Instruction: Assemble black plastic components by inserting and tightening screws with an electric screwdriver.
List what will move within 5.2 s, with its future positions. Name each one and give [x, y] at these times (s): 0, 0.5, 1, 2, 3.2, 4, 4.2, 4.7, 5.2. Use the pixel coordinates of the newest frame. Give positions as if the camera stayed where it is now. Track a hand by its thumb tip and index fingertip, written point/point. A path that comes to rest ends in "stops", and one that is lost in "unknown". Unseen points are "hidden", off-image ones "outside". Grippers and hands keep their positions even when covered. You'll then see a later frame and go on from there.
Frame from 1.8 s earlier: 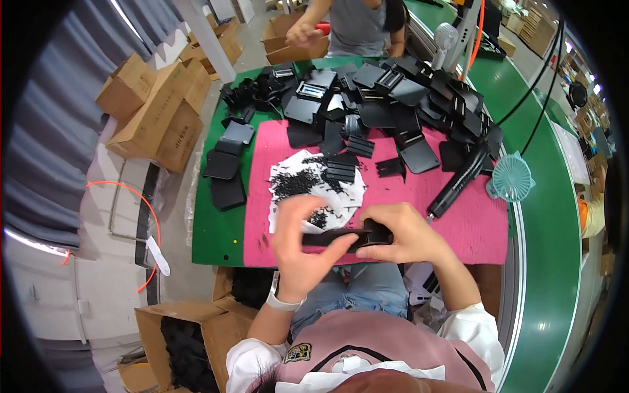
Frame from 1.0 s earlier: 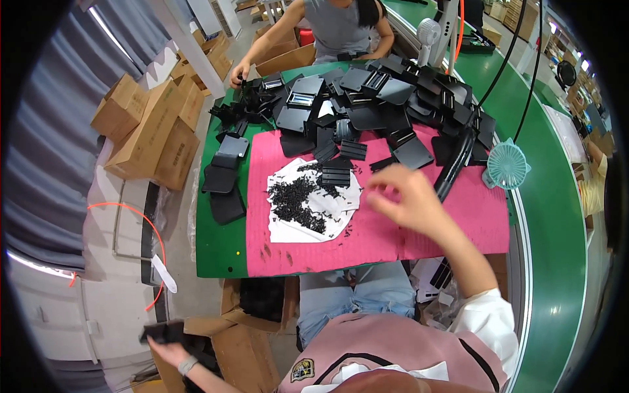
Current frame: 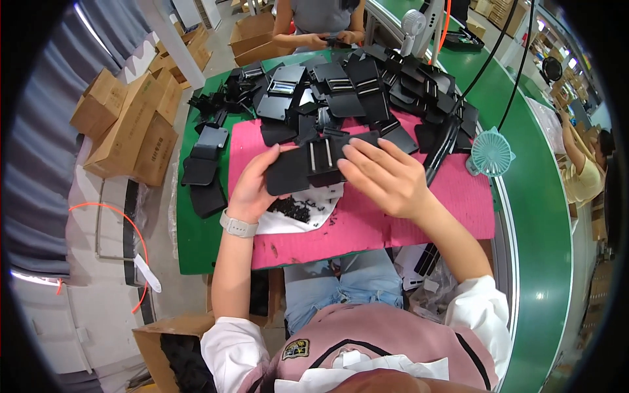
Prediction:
black electric screwdriver: [442, 145] [442, 145] [442, 145] [442, 145] [432, 160] [450, 197] [435, 204] [437, 188] [424, 153]
black hinged plastic stand: [322, 162] [296, 186] [287, 177] [292, 175] [361, 197] stops
small black ribbed cover plate: hidden hidden [336, 130] [295, 175] [361, 196] stops
left hand: [271, 146]/[298, 152] [292, 166]/[307, 162] [273, 154]/[290, 147] [278, 152]/[297, 158] [282, 163]/[281, 161] [346, 235]/[348, 224] [350, 248]/[352, 238] [374, 256]/[356, 211] [379, 247]/[363, 209]
right hand: [358, 177]/[350, 163] [341, 154]/[329, 140] [343, 137]/[333, 117] [309, 190]/[305, 172] [430, 144]/[449, 136] [511, 207]/[482, 151] [495, 212]/[467, 172] [484, 187]/[456, 158] [402, 170]/[400, 144]

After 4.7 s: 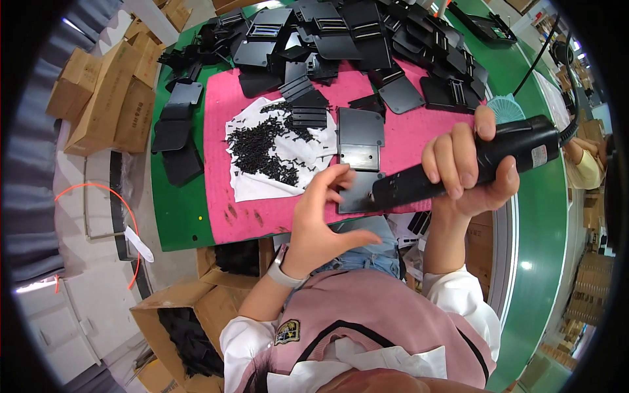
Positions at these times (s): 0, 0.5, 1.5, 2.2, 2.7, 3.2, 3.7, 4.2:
black electric screwdriver: [467, 164] [461, 107] [481, 113] [515, 158] [507, 182] [508, 187] [514, 184] [520, 181]
left hand: [373, 228]/[354, 175] [377, 213]/[361, 170] [372, 204]/[357, 165] [327, 145]/[323, 142] [326, 145]/[323, 141] [322, 147]/[318, 144] [328, 151]/[331, 144] [324, 140]/[322, 139]
right hand: [518, 170]/[489, 128] [422, 132]/[418, 98] [433, 152]/[419, 102] [460, 188]/[446, 134] [459, 198]/[450, 142] [464, 198]/[455, 143] unknown

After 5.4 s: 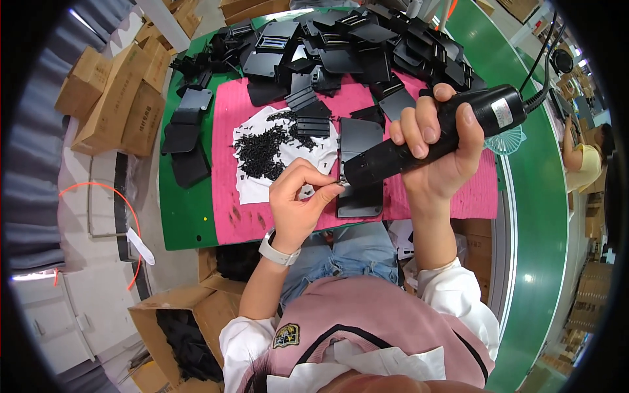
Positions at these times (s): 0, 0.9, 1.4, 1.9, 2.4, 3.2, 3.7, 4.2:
black electric screwdriver: [432, 136] [368, 94] [354, 89] [345, 100] [463, 112] [466, 127] stops
black hinged plastic stand: [360, 165] [358, 173] [357, 172] [357, 179] [339, 169] hidden hidden hidden
black hinged plastic stand: hidden hidden hidden hidden hidden hidden [297, 87] [268, 120]
left hand: [341, 188]/[329, 184] [355, 180]/[340, 158] [356, 180]/[340, 163] [357, 180]/[340, 154] [341, 191]/[319, 164] [148, 344]/[158, 353] [252, 141]/[258, 118] [241, 122]/[250, 106]
right hand: [473, 108]/[440, 90] [319, 135]/[328, 110] [308, 137]/[311, 108] [306, 150]/[307, 117] [450, 108]/[443, 84] [375, 41]/[372, 18] [346, 112]/[335, 83] [319, 138]/[298, 115]

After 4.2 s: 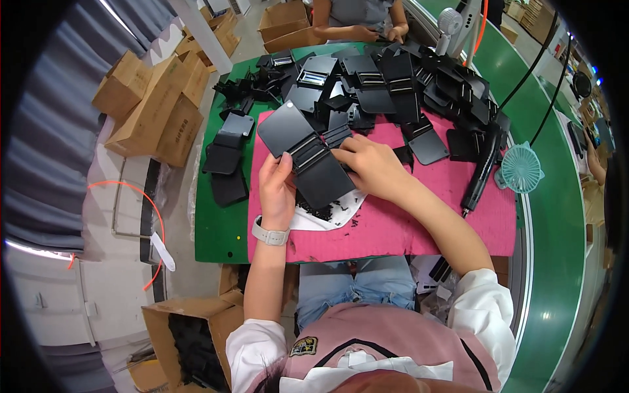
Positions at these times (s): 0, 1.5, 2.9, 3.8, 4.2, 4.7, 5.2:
black electric screwdriver: [484, 167] [484, 167] [477, 169] [459, 212] [451, 201] [437, 185] [417, 171]
black hinged plastic stand: [307, 154] [330, 176] [383, 210] stops
small black ribbed cover plate: hidden [335, 174] [384, 208] [384, 208] [384, 208] [385, 210] hidden
small black screw: hidden hidden [313, 170] [378, 231] [377, 239] hidden hidden
left hand: [282, 153]/[291, 138] [317, 168]/[327, 158] [311, 172]/[308, 170] [375, 236]/[377, 227] [377, 233]/[371, 217] [371, 210]/[367, 197] [370, 214]/[362, 200]
right hand: [352, 174]/[334, 151] [346, 190]/[344, 171] [473, 146]/[495, 145] [511, 210]/[468, 165] [488, 185]/[449, 158] [421, 189]/[413, 158] [378, 195]/[387, 169]

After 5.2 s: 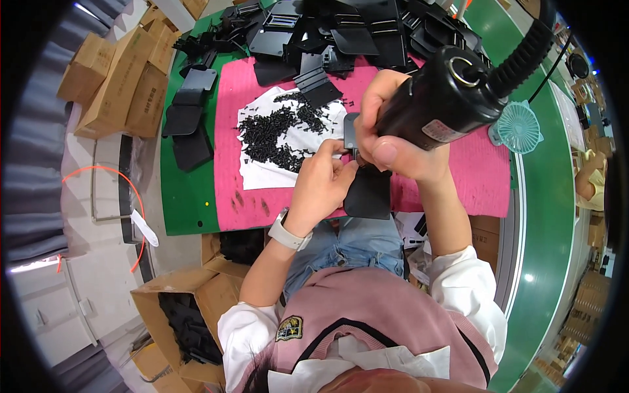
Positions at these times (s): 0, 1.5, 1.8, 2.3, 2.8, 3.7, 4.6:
black electric screwdriver: [428, 108] [481, 149] [479, 150] [483, 149] [502, 139] [481, 125] [499, 136]
black hinged plastic stand: [367, 167] [370, 163] [370, 163] [370, 163] [371, 164] hidden [298, 182]
small black ribbed cover plate: hidden [368, 160] [368, 160] [368, 160] [374, 163] hidden [300, 182]
left hand: [353, 167]/[342, 152] [360, 179]/[356, 167] [353, 184]/[351, 173] [355, 191]/[350, 184] [375, 181]/[362, 143] unknown
right hand: [365, 144]/[375, 113] [544, 161]/[511, 114] [543, 164]/[503, 114] [518, 160]/[481, 114] [480, 146]/[461, 110] [425, 145]/[421, 114] [477, 144]/[465, 107]

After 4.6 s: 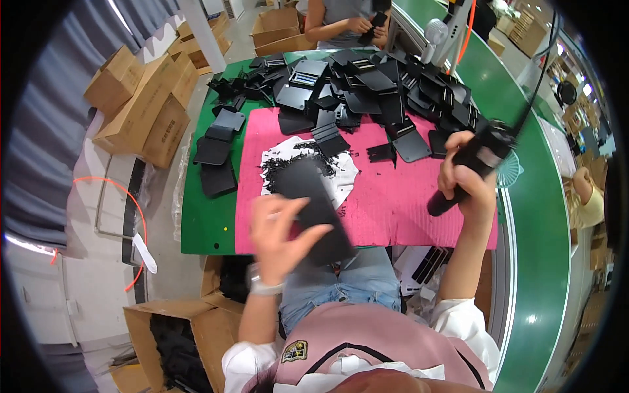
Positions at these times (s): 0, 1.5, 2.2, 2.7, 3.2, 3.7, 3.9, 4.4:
black hinged plastic stand: hidden [353, 134] [339, 138] [352, 147] [357, 151] [355, 165] [337, 165] [284, 156]
left hand: [320, 227]/[299, 204] [358, 145]/[355, 132] [341, 154]/[340, 140] [351, 162]/[354, 146] [338, 150]/[353, 145] [345, 173]/[355, 156] [325, 169]/[328, 143] [261, 155]/[268, 130]
right hand: [454, 173]/[447, 147] [439, 178]/[456, 155] [516, 164]/[520, 157] [503, 158]/[507, 151] [515, 161]/[526, 155] [365, 187]/[369, 156] [349, 185]/[345, 162] [355, 147]/[350, 133]

